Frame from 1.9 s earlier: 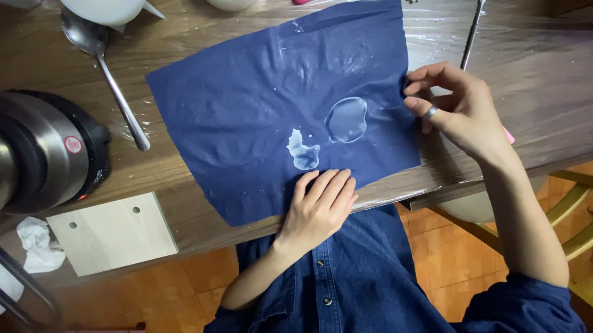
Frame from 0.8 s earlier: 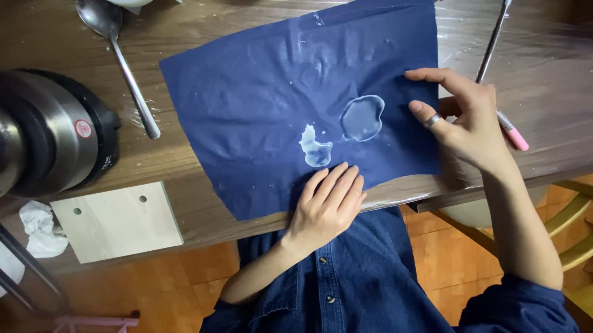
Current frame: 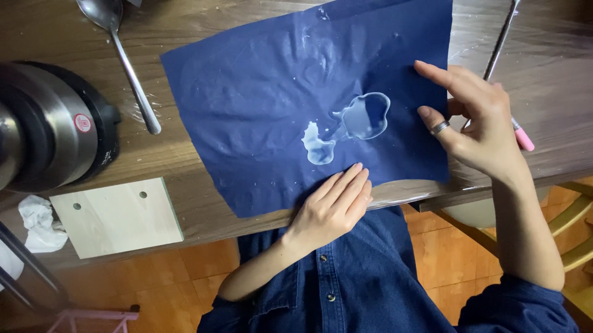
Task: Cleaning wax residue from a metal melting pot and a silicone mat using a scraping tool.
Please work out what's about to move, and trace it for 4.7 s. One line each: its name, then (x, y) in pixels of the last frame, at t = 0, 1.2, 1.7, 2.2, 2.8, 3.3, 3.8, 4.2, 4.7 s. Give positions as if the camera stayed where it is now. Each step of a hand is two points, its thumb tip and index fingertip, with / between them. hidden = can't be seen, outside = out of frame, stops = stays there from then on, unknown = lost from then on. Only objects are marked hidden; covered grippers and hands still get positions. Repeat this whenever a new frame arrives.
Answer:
left hand: (370, 192)/(368, 185) (370, 194)/(369, 191) (329, 200)/(329, 193) (324, 199)/(321, 190) (324, 199)/(321, 190) (315, 192)/(321, 192) (310, 197)/(308, 186) (262, 177)/(215, 155) (261, 180)/(224, 154)
right hand: (424, 107)/(416, 68) (428, 113)/(418, 80) (416, 140)/(417, 96) (423, 152)/(422, 107) (436, 140)/(438, 98) (417, 157)/(411, 119) (424, 150)/(442, 107) (419, 152)/(430, 121) (419, 151)/(431, 121)

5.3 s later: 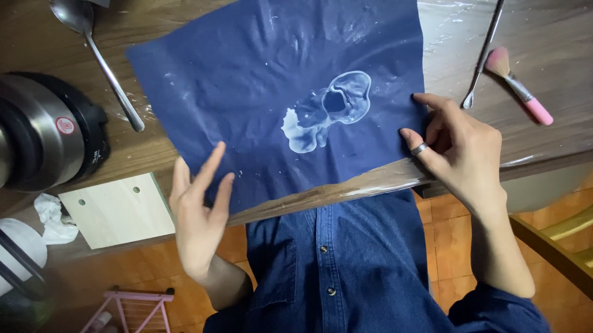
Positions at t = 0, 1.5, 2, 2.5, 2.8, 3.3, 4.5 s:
blue silicone mat: (285, 98) (267, 111) (265, 111) (263, 112) (261, 112) (259, 112) (268, 109)
left hand: (225, 173)/(219, 144) (216, 195)/(177, 162) (218, 198)/(170, 163) (223, 201)/(165, 160) (223, 205)/(164, 163) (227, 210)/(167, 169) (209, 200)/(161, 165)
right hand: (405, 131)/(417, 101) (407, 132)/(417, 105) (406, 132)/(417, 106) (405, 132)/(416, 107) (405, 131)/(416, 107) (405, 132)/(415, 107) (406, 122)/(434, 110)

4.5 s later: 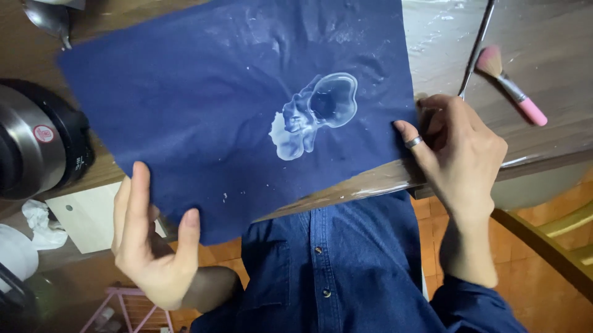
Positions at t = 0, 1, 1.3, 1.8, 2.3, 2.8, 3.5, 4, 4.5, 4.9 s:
blue silicone mat: (250, 111) (273, 105) (275, 106) (276, 108) (278, 109) (279, 110) (280, 110) (269, 112) (271, 111) (275, 111)
left hand: (191, 206)/(139, 171) (272, 182)/(235, 150) (273, 183)/(237, 150) (274, 183)/(238, 150) (273, 183)/(239, 150) (274, 183)/(239, 150) (263, 185)/(223, 153) (210, 171)/(150, 153) (203, 173)/(155, 149) (196, 177)/(185, 150)
right hand: (397, 122)/(425, 108) (400, 109)/(411, 119) (398, 111)/(410, 121) (400, 112)/(417, 129) (403, 112)/(420, 130) (402, 114)/(420, 131) (398, 112)/(417, 129) (387, 109)/(418, 102) (389, 109)/(416, 103) (393, 110)/(415, 106)

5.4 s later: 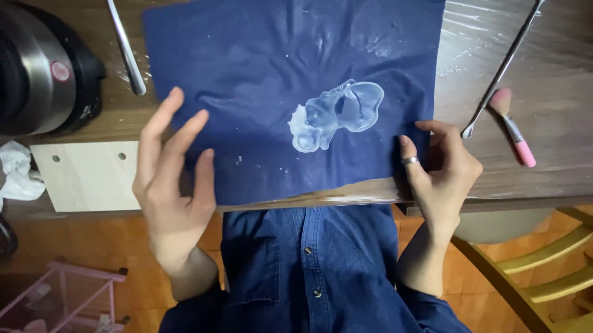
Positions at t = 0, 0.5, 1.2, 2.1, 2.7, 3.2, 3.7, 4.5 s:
blue silicone mat: (298, 104) (306, 91) (301, 95) (299, 96) (296, 97) (297, 94) (295, 87) (296, 89)
left hand: (199, 142)/(203, 114) (217, 159)/(244, 136) (176, 182)/(181, 166) (206, 153)/(199, 171) (298, 195)/(273, 142) (252, 179)/(265, 146) (230, 166)/(241, 151) (212, 153)/(236, 150)
right hand: (403, 135)/(418, 129) (405, 138)/(412, 135) (406, 139)/(413, 137) (420, 138)/(428, 129) (429, 132)/(432, 123) (438, 125)/(443, 118) (455, 113)/(456, 111) (461, 121)/(463, 118)

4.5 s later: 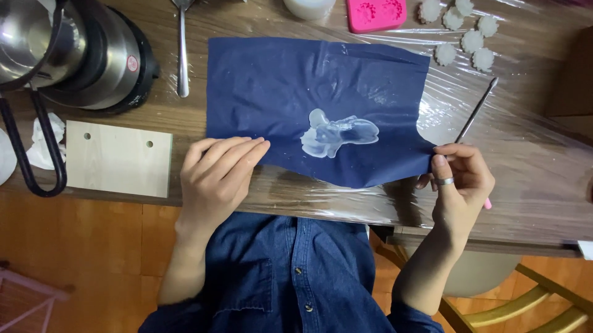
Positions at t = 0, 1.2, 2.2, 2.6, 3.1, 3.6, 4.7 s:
blue silicone mat: (317, 111) (318, 112) (317, 109) (321, 101) (320, 108) (310, 120) (309, 122)
left hand: (246, 144)/(266, 145) (257, 130)/(282, 133) (249, 122)/(264, 130) (249, 102)/(261, 111) (245, 125)/(255, 127) (265, 187)/(262, 160) (284, 177)/(278, 140)
right hand: (436, 156)/(438, 154) (436, 163)/(438, 162) (441, 157)/(439, 157) (458, 132)/(458, 132) (458, 141)/(458, 141) (437, 147)/(440, 141) (398, 145)/(428, 116)

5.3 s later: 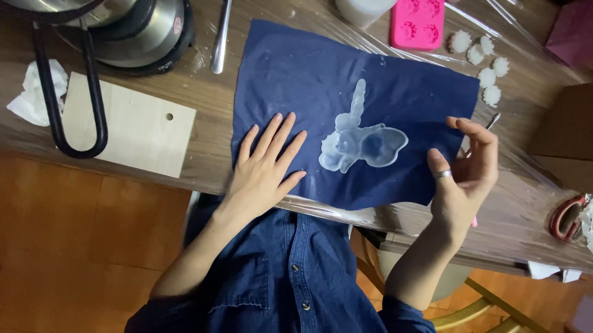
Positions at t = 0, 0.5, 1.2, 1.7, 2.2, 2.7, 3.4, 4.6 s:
thin metal scraping tool: (493, 121) (493, 121) (493, 121) (473, 145) (474, 146) (475, 172) (360, 215) (347, 204)
left hand: (305, 171)/(306, 131) (304, 171)/(305, 131) (333, 157)/(342, 115) (371, 93)/(381, 104) (372, 113)/(372, 121) (335, 178)/(387, 122) (322, 165)/(379, 119) (325, 168)/(313, 155)
right hand: (431, 149)/(460, 126) (424, 150)/(446, 134) (475, 143)/(479, 138) (469, 147)/(473, 159) (474, 157)/(473, 162) (463, 181)/(461, 183) (363, 240)/(360, 223) (348, 228)/(345, 210)

